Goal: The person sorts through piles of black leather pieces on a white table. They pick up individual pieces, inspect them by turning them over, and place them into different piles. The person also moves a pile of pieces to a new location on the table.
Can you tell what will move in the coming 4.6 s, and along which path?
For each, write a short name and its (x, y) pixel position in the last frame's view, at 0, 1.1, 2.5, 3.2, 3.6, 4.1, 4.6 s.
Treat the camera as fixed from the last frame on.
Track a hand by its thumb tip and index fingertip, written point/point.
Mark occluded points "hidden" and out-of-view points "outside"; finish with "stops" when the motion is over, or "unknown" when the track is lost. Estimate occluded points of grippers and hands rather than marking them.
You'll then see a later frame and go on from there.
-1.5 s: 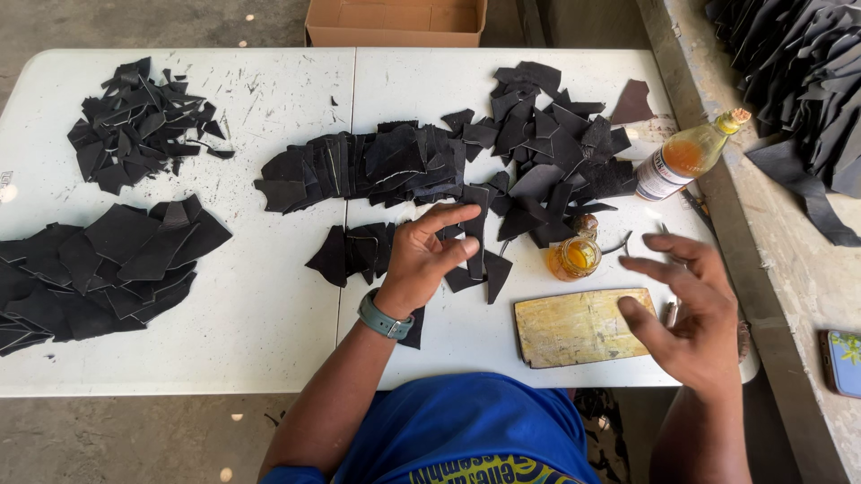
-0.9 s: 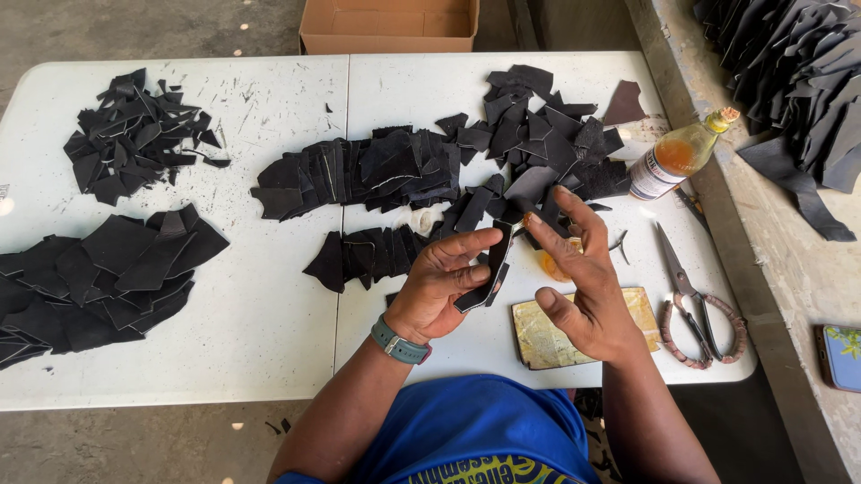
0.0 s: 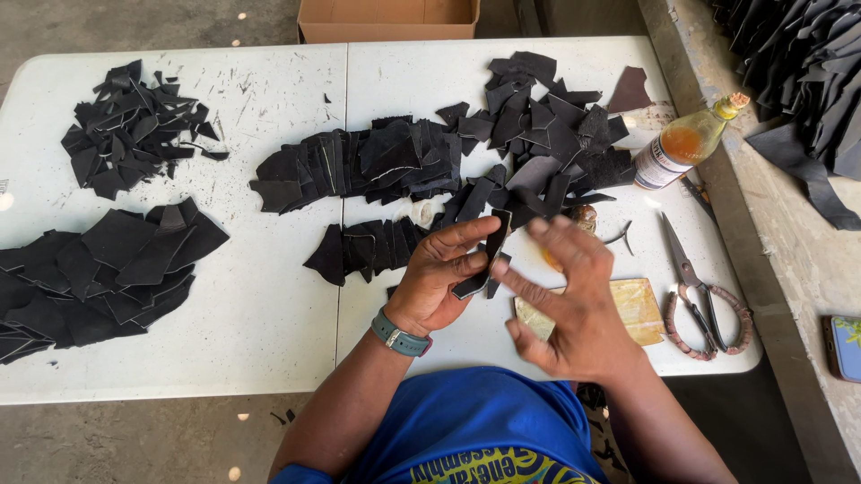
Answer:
black leather strip: (488, 254) (481, 224) (367, 237) (342, 247) hidden hidden hidden
black leather strip: (475, 199) (475, 199) (475, 199) (475, 199) (475, 199) (492, 197) (504, 233)
left hand: (480, 260)/(490, 222) (483, 258)/(477, 196) (367, 249)/(358, 226) (314, 267)/(330, 263) (403, 239)/(388, 223) (479, 209)/(478, 204) (500, 244)/(505, 219)
right hand: (515, 323)/(504, 270) (523, 343)/(512, 295) (585, 289)/(614, 222) (582, 278)/(604, 231) (586, 267)/(593, 244) (590, 271)/(593, 259) (600, 307)/(594, 233)

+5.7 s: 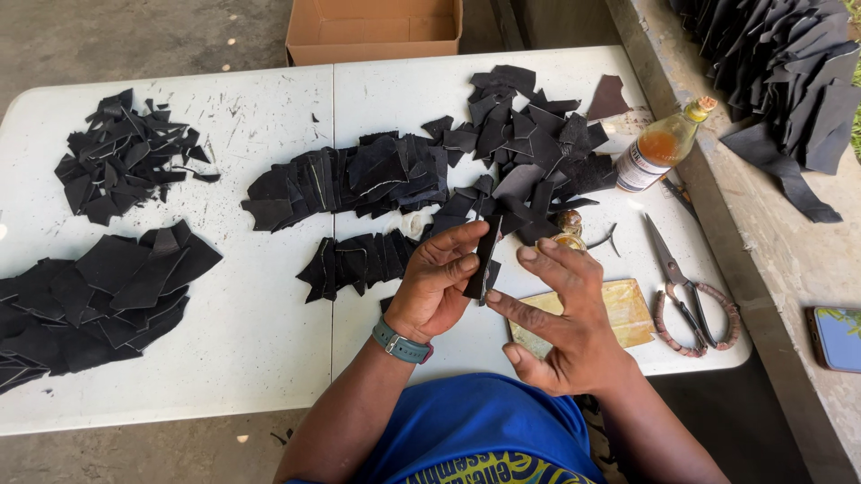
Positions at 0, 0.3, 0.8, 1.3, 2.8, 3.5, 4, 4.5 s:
black leather strip: (484, 258) (483, 255) (491, 263) (444, 241) hidden hidden hidden hidden
small black leather piece: (494, 225) (494, 225) (494, 225) (494, 225) (517, 222) (499, 241) (505, 264) (495, 264)
left hand: (475, 263)/(483, 225) (473, 270)/(483, 221) (479, 290)/(491, 239) (449, 268)/(435, 222) (507, 228)/(513, 211) (497, 255)/(504, 225) (494, 274)/(505, 235) (485, 270)/(494, 230)
right hand: (508, 343)/(496, 289) (501, 347)/(492, 298) (508, 299)/(516, 237) (529, 355)/(517, 306) (547, 286)/(563, 263) (581, 310)/(587, 260) (531, 301)/(536, 232) (513, 331)/(508, 276)

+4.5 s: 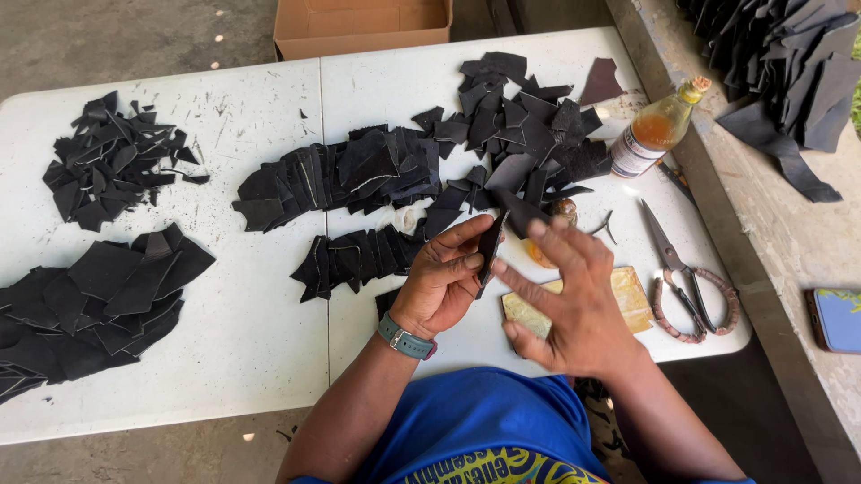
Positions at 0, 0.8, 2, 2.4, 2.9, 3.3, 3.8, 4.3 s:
small black leather piece: (490, 253) (488, 257) (468, 251) (393, 300) (387, 312) (392, 308) (399, 303) (399, 303)
triangular black leather piece: (521, 212) (521, 212) (521, 212) (521, 212) (521, 212) (521, 212) (517, 215) (513, 237)
left hand: (478, 259)/(487, 218) (474, 270)/(487, 229) (460, 253)/(454, 224) (391, 302)/(393, 304) (378, 321)/(391, 316) (516, 216)/(488, 198) (520, 230)/(492, 197) (503, 219)/(488, 189)
right hand: (508, 321)/(501, 265) (510, 298)/(513, 236) (559, 330)/(563, 278) (576, 269)/(581, 238) (564, 267)/(565, 250) (545, 275)/(547, 245) (564, 271)/(564, 238) (629, 249)/(656, 205)

